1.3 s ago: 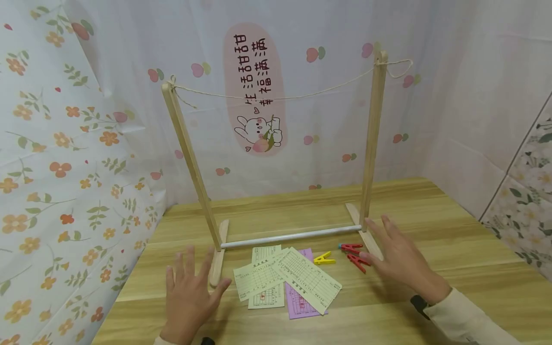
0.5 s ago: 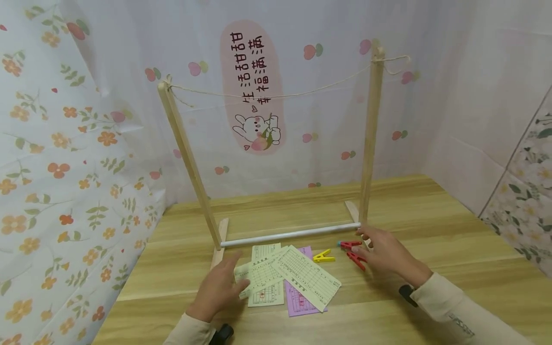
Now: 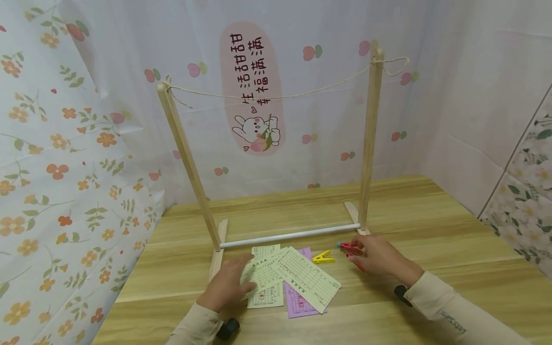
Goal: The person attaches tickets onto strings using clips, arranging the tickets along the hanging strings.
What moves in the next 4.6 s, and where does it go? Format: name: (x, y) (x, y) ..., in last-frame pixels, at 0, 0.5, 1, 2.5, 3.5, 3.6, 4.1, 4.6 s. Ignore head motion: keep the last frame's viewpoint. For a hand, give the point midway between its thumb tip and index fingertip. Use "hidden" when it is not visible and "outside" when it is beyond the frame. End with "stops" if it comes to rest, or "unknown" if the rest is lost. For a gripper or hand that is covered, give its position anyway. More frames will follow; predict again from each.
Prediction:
pale yellow paper ticket: (263, 272) (264, 273) (261, 273) (255, 278) (251, 266) (251, 264) (249, 257) (247, 247)
red plastic clip: (355, 261) (355, 261) (352, 259) (353, 262) (350, 254) (349, 253) (347, 247) (344, 241)
left hand: (256, 272) (259, 276) (256, 278) (241, 276) (240, 263) (240, 261) (243, 254) (239, 246)
right hand: (354, 255) (354, 260) (356, 262) (357, 264) (356, 254) (354, 252) (346, 247) (343, 243)

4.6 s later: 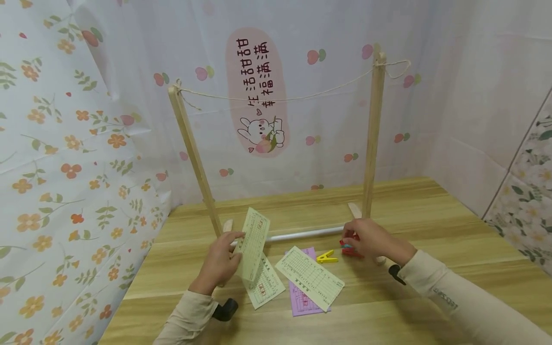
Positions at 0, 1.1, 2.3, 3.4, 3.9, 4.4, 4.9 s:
pale yellow paper ticket: (253, 245) (249, 227) (245, 212) (245, 196) (245, 191) (241, 185) (244, 182)
red plastic clip: (348, 240) (344, 226) (334, 208) (321, 193) (315, 187) (311, 179) (311, 169)
left hand: (245, 245) (240, 230) (238, 216) (236, 201) (238, 197) (236, 192) (237, 187)
right hand: (347, 242) (343, 227) (331, 211) (320, 193) (315, 186) (312, 176) (311, 164)

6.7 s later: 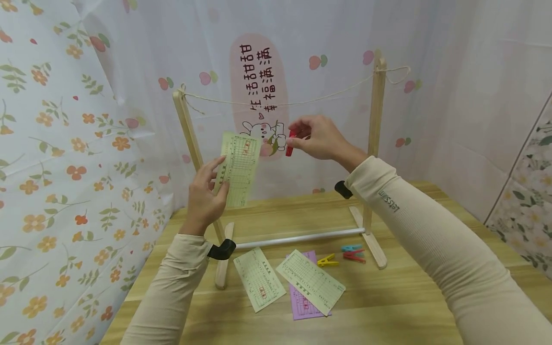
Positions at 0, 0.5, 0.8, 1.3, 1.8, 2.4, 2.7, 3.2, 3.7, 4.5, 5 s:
pale yellow paper ticket: (238, 170) (234, 164) (233, 159) (231, 153) (227, 146) (225, 142) stops
red plastic clip: (291, 144) (279, 133) (272, 127) (264, 117) (254, 106) (247, 99) (242, 94) (240, 86) (236, 90) (229, 95) (227, 101)
left hand: (228, 170) (225, 163) (222, 159) (221, 152) (217, 146) (215, 142) (215, 147) (212, 143) stops
right hand: (291, 137) (281, 126) (275, 118) (266, 108) (256, 98) (249, 89) (246, 84) (244, 76) (240, 78) (233, 82) (232, 87)

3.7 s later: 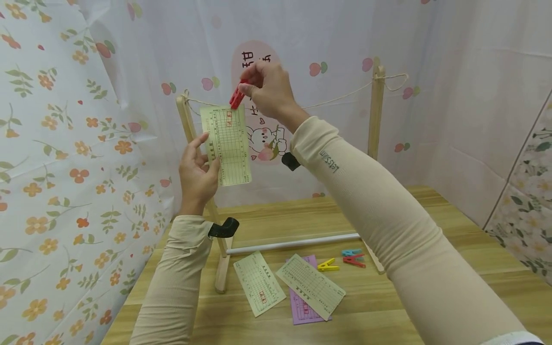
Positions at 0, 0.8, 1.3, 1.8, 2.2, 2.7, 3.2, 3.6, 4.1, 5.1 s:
red plastic clip: (238, 96) (232, 100) (230, 106) (228, 109) stops
left hand: (214, 146) (214, 146) (213, 148) (210, 150) (208, 150) (209, 151) (213, 153) (213, 153) (215, 153) (215, 163)
right hand: (243, 84) (236, 87) (234, 93) (230, 97) (226, 99) (224, 100) (226, 99) (229, 95) (242, 93) (287, 114)

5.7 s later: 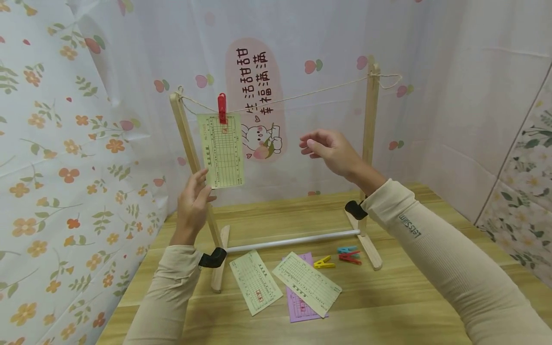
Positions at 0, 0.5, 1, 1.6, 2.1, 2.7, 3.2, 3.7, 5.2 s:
left hand: (210, 176) (214, 191) (225, 205) (237, 225) (242, 241) (247, 257) (249, 264) (251, 269) (252, 277)
right hand: (307, 141) (321, 163) (332, 182) (336, 203) (339, 225) (346, 243) (349, 254) (349, 258) (349, 263)

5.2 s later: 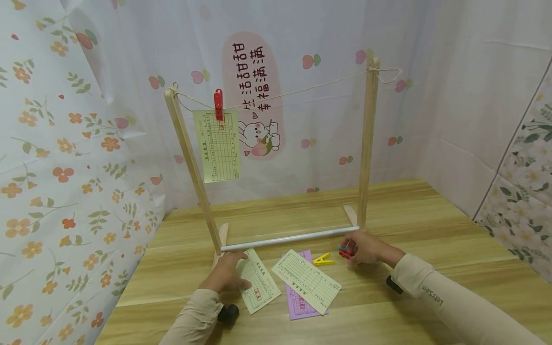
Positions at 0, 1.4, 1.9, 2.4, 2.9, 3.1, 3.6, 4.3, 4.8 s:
pale yellow paper ticket: (255, 281) (255, 280) (254, 280) (253, 280) (250, 279) (250, 276) (254, 267) (254, 261) (256, 257)
left hand: (251, 275) (251, 277) (250, 272) (248, 269) (247, 266) (247, 263) (249, 258) (250, 255) (252, 250)
right hand: (349, 260) (353, 256) (354, 255) (356, 252) (356, 253) (358, 254) (361, 255) (359, 249) (359, 248)

